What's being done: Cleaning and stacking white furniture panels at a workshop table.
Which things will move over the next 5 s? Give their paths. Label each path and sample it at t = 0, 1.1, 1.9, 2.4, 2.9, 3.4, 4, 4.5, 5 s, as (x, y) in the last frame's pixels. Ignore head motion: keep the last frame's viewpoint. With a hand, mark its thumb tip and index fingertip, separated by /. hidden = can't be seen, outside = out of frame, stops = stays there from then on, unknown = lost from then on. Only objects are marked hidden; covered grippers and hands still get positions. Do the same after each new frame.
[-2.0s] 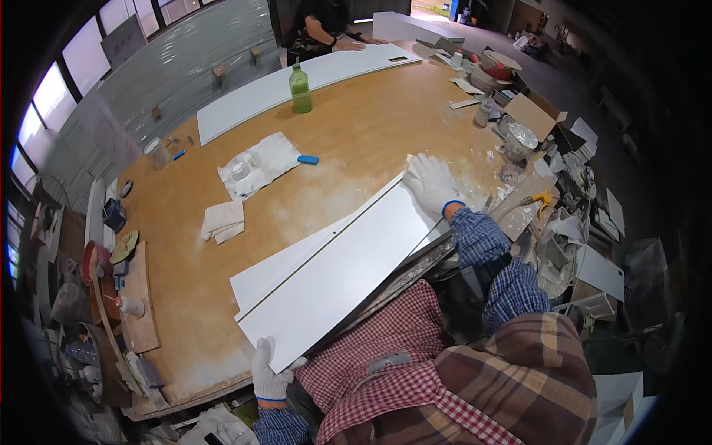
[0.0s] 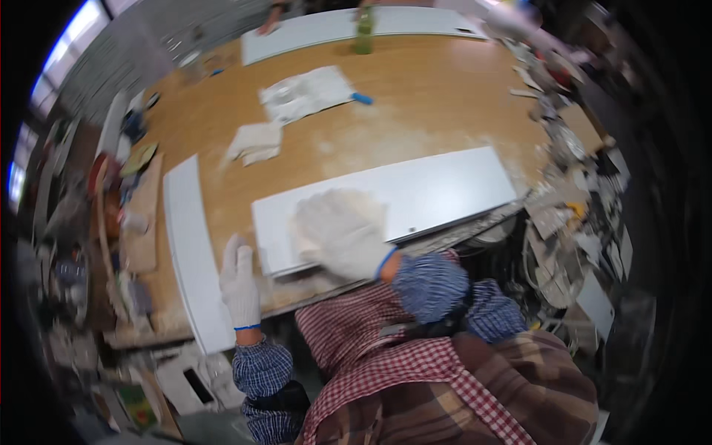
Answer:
cream wiping cloth: (336, 225) (329, 228) (354, 214) (466, 178) (494, 160) (308, 223) (359, 198) (449, 191) (504, 115)
left hand: (245, 254)/(245, 247) (266, 230)/(259, 218) (256, 227)/(252, 213) (256, 231)/(252, 217) (260, 229)/(256, 216) (266, 233)/(260, 219) (273, 226)/(265, 213) (270, 229)/(265, 218) (442, 229)/(427, 191)
right hand: (311, 251)/(309, 226) (308, 250)/(299, 223) (326, 241)/(322, 212) (438, 178)/(449, 161) (467, 159)/(475, 139) (282, 246)/(273, 220) (332, 220)/(330, 195) (436, 195)/(433, 178) (499, 113)/(499, 99)

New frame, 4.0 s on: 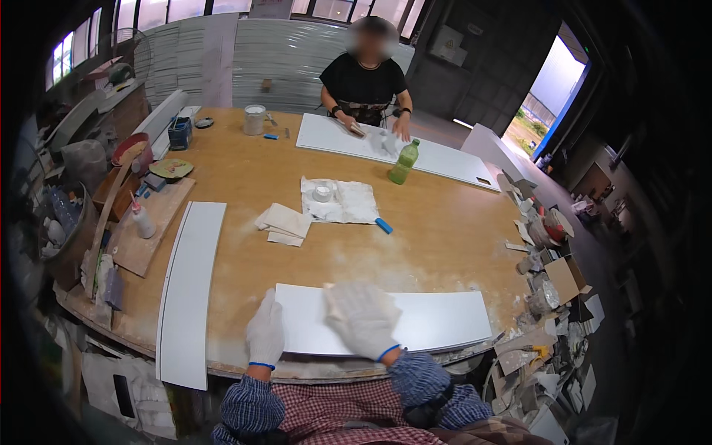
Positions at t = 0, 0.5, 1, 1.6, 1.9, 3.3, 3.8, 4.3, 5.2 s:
cream wiping cloth: (358, 309) (430, 322) (491, 268) (293, 301) (336, 332) (300, 337) (311, 297) (299, 321) (297, 328)
left hand: (274, 305)/(268, 290) (271, 306)/(266, 294) (418, 351)/(415, 319) (427, 332)/(433, 320) (425, 343)/(431, 329) (366, 411)/(376, 400) (348, 420)/(358, 409) (350, 419)/(359, 407) (352, 415)/(360, 401)
right hand: (329, 320)/(335, 299) (419, 323)/(420, 310) (488, 266)/(491, 253) (280, 322)/(264, 296) (328, 354)/(304, 347) (290, 360)/(266, 338) (289, 328)/(274, 306) (283, 341)/(271, 320) (285, 354)/(268, 342)

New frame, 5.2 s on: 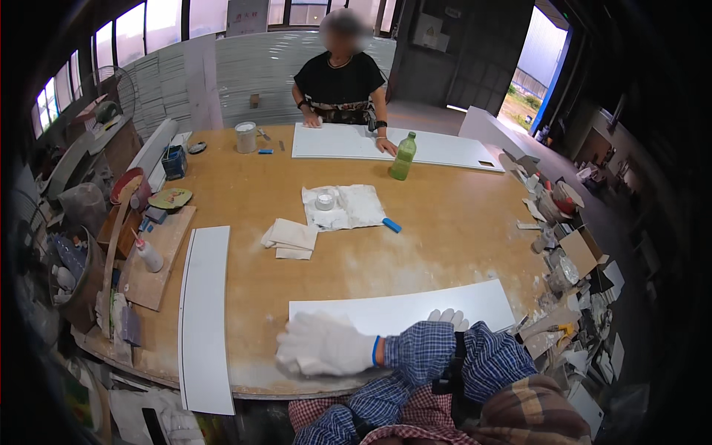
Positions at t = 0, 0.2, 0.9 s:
cream wiping cloth: (317, 343) (359, 284) (417, 313)
left hand: (385, 418)/(391, 404) (443, 358)/(446, 340) (282, 325)/(275, 308)
right hand: (308, 370)/(289, 361) (339, 291)/(331, 273) (390, 317)/(395, 298)

